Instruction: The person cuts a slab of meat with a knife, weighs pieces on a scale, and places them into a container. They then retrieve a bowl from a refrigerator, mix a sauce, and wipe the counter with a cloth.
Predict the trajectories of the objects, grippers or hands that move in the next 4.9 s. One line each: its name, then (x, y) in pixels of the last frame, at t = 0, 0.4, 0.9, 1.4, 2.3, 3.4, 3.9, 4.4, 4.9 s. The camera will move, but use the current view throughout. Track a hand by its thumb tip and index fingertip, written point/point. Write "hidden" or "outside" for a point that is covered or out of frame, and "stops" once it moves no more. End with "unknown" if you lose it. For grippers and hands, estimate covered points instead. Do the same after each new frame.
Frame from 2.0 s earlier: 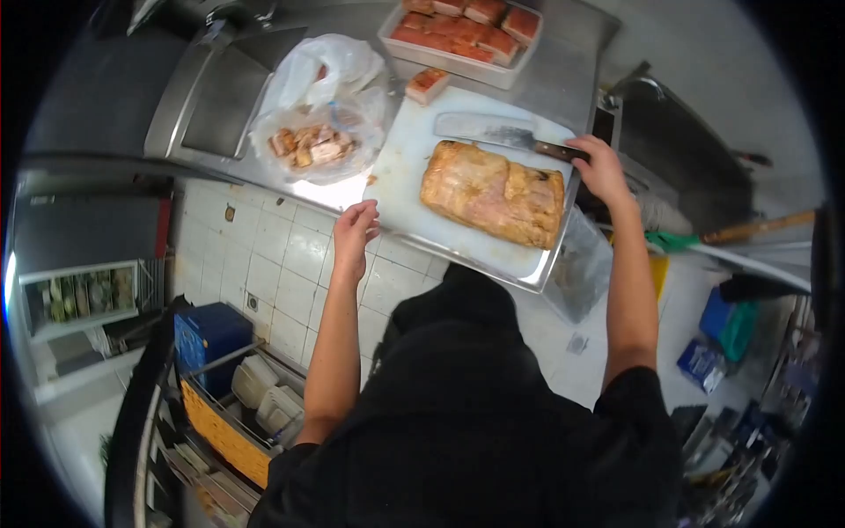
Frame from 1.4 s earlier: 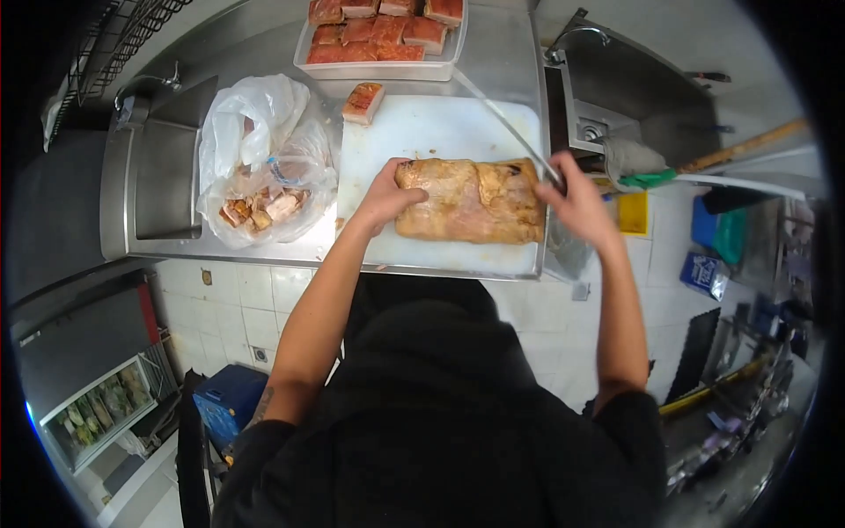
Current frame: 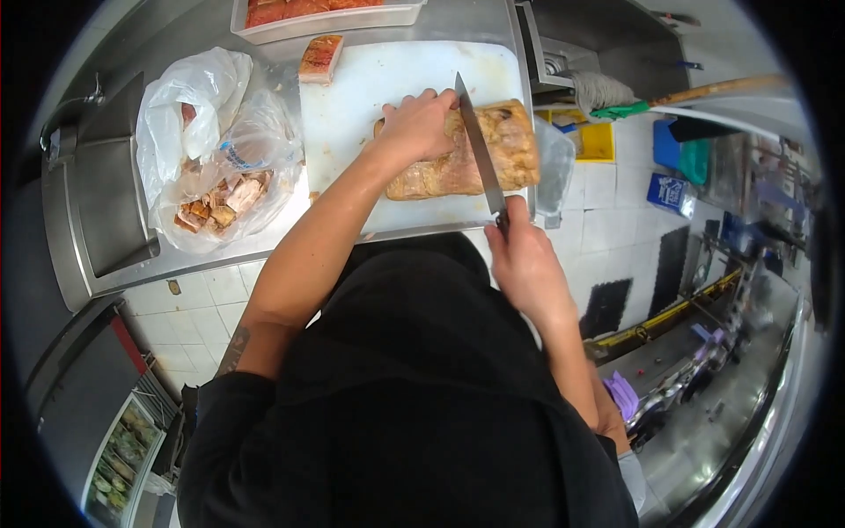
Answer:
large knife with black handle: (482, 156) (485, 160) (480, 168) (458, 146) (467, 149) (455, 178) (451, 177) (439, 182) (392, 195)
large golden-brown meat slab: (459, 152) (461, 152) (462, 151) (470, 154) (503, 144) stops
red-skinned meat portion: hidden hidden hidden hidden (420, 163) (338, 203) (366, 189) stops
left hand: (444, 146)/(447, 108) (444, 149)/(449, 111) (439, 146)/(445, 112) (434, 150)/(439, 117) (420, 148)/(424, 115) (324, 200)/(302, 175) (389, 178)/(375, 154) (361, 166)/(361, 151) (356, 163)/(356, 149)
right hand: (493, 226)/(509, 218) (498, 229)/(514, 217) (489, 231)/(505, 222) (463, 209)/(478, 202) (471, 213)/(485, 211) (462, 242)/(482, 236) (456, 236)/(473, 224) (446, 247)/(461, 234) (413, 261)/(429, 247)

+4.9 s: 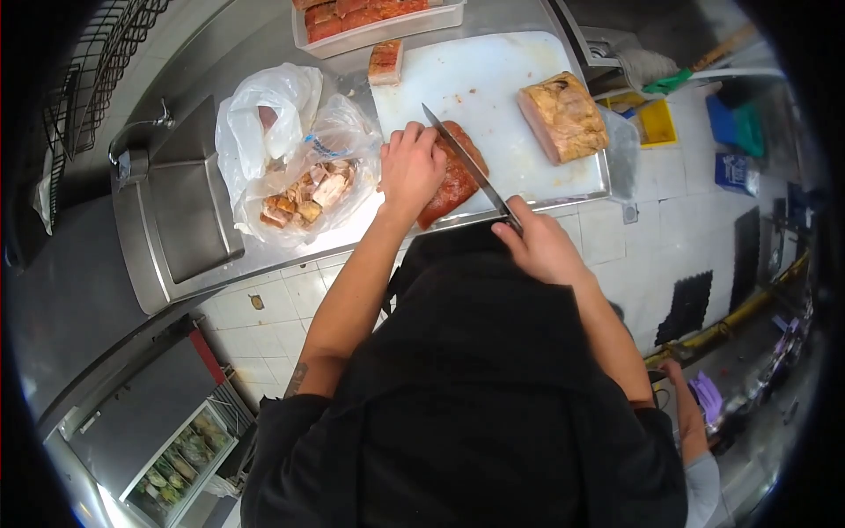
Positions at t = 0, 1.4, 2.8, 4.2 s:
large knife with black handle: (471, 168) (468, 132) (522, 134) (517, 121)
red-skinned meat portion: (448, 173) (440, 183) (417, 179) (444, 132)
thin pink meat slice: hidden (446, 125) (330, 205) hidden
left hand: (434, 147)/(433, 135) (434, 146)/(434, 134) (327, 214)/(317, 196) (448, 143)/(434, 90)
right hand: (498, 229)/(512, 216) (504, 194)/(512, 183) (529, 175)/(536, 170) (535, 183)/(541, 163)

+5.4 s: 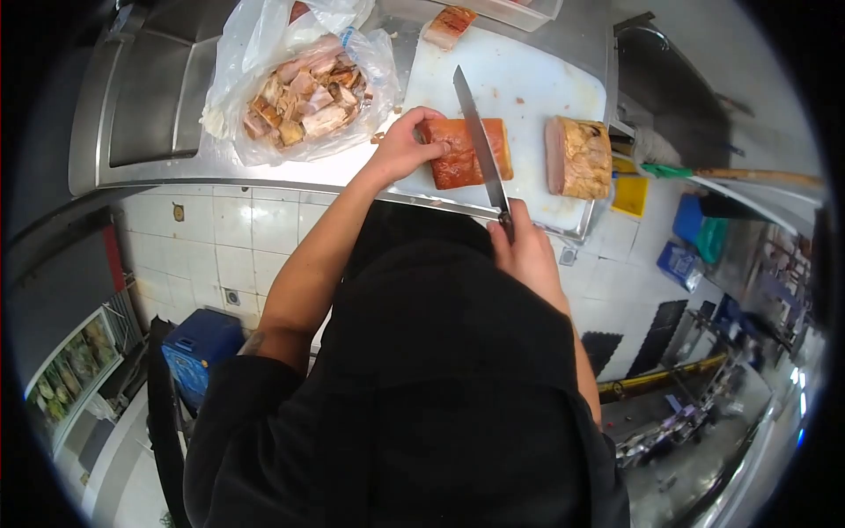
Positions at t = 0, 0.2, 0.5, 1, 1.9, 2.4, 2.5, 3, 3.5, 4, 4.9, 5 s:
large knife with black handle: (482, 145) (477, 145) (475, 160) (466, 132) (482, 175) (507, 150) (519, 143) (516, 142) (511, 145) (509, 137) stops
red-skinned meat portion: (467, 152) (465, 152) (462, 152) (463, 151) (454, 154) (468, 167) (461, 164) (490, 130) hidden hidden hidden hidden
orange-skinned meat block: hidden hidden hidden hidden (492, 142) (523, 140) (535, 135) stops
left hand: (445, 147)/(443, 123) (447, 148)/(444, 123) (446, 145)/(442, 121) (448, 147)/(448, 123) (447, 149)/(444, 123) (434, 160)/(477, 145) (432, 152)/(471, 144) (470, 144)/(479, 105) unknown
right hand: (494, 224)/(507, 208) (489, 225)/(505, 211) (488, 247)/(504, 233) (478, 203)/(495, 189) (488, 243)/(504, 233) (511, 213)/(526, 205) (517, 207)/(531, 200) (516, 205)/(523, 199) (508, 201)/(521, 195) (509, 197)/(519, 190) unknown

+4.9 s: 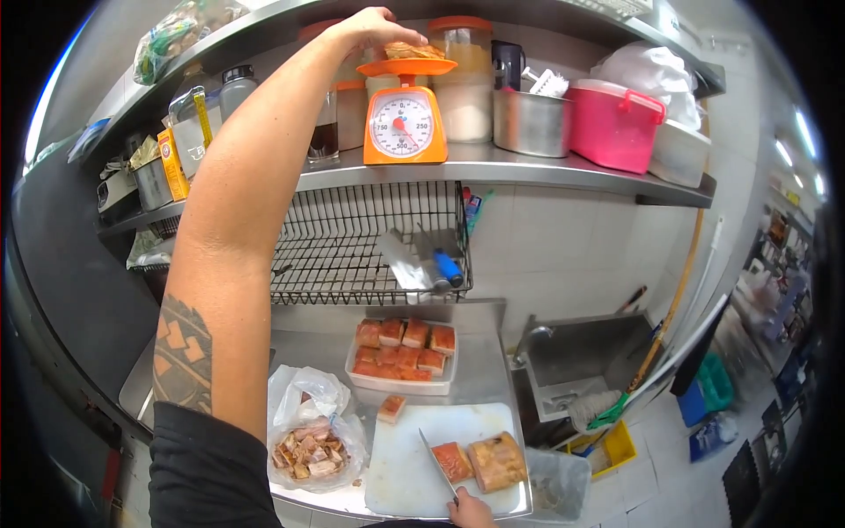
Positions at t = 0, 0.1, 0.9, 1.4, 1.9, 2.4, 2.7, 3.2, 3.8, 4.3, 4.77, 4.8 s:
large knife with black handle: (439, 468) (439, 468) (438, 464) (433, 469) (421, 479) (415, 483) stops
red-skinned meat portion: (415, 51) (413, 52) (370, 335) (395, 483) (397, 486) (394, 486) (398, 484) stops
left hand: (422, 45)/(394, 25) (424, 53)/(397, 30) (375, 354)/(357, 298) (395, 493)/(380, 468) (385, 488)/(382, 479) (385, 487)/(382, 479) (383, 486)/(381, 479) (383, 485)/(381, 478) (383, 486)/(381, 478) (391, 480)/(389, 471) (400, 478)/(401, 471) (400, 478)/(401, 471)

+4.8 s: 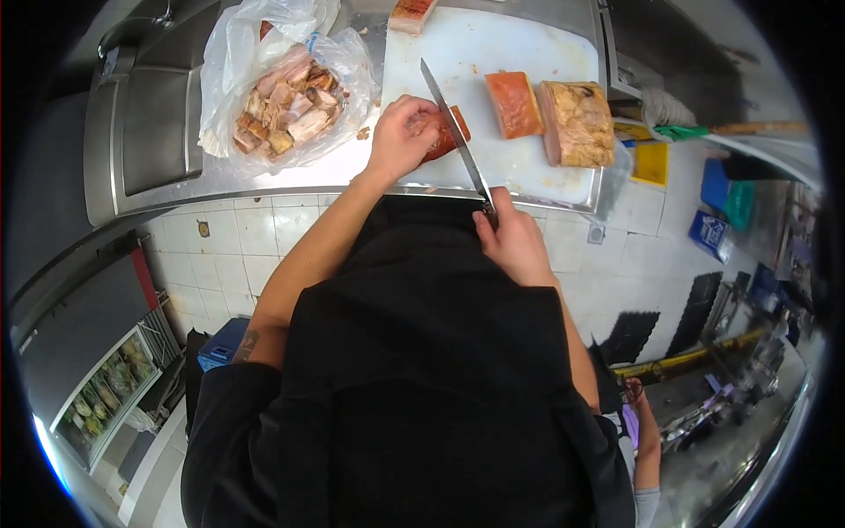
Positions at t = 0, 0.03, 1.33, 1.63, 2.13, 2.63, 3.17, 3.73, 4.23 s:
large knife with black handle: (459, 139) (459, 138) hidden (457, 137) (481, 173) (432, 100) (507, 47) (599, 112) (493, 134)
red-skinned meat portion: (440, 136) (439, 135) (428, 138) (433, 136) (432, 134) (434, 133) (429, 144) (422, 141) (434, 135)
small pink meat offcut: hidden hidden hidden hidden hidden (462, 116) (462, 116) (467, 58) (457, 22)
left hand: (432, 127)/(433, 113) (431, 127)/(433, 113) (337, 92)/(343, 79) (427, 130)/(423, 112) (431, 130)/(429, 115) (432, 130)/(429, 115) (443, 121)/(442, 88) (459, 66)/(467, 43) (447, 144)/(435, 98)

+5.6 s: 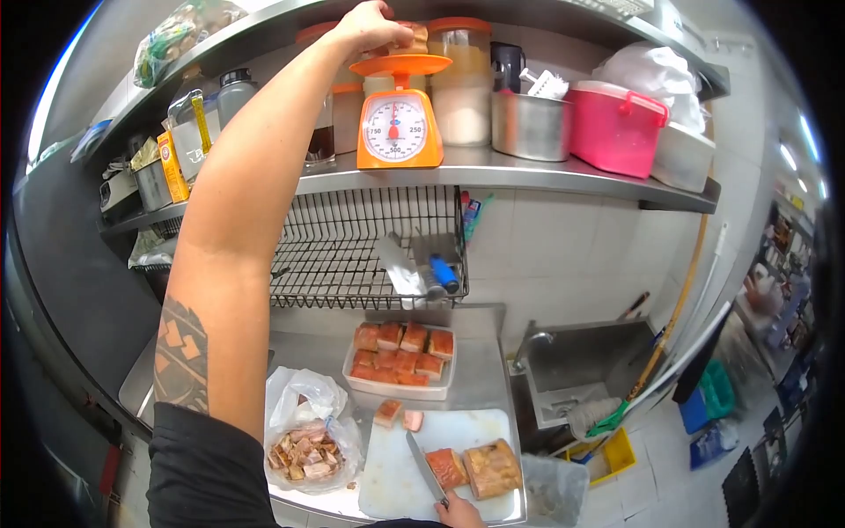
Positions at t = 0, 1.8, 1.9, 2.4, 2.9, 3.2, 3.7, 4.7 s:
red-skinned meat portion: (404, 38) hidden (325, 266) (426, 368) (399, 347) (367, 352) stops
left hand: (403, 39)/(385, 14) (326, 150)/(293, 114) (335, 293)/(302, 245) (426, 366)/(413, 364) (399, 341)/(393, 342) (372, 369)/(358, 339) stops

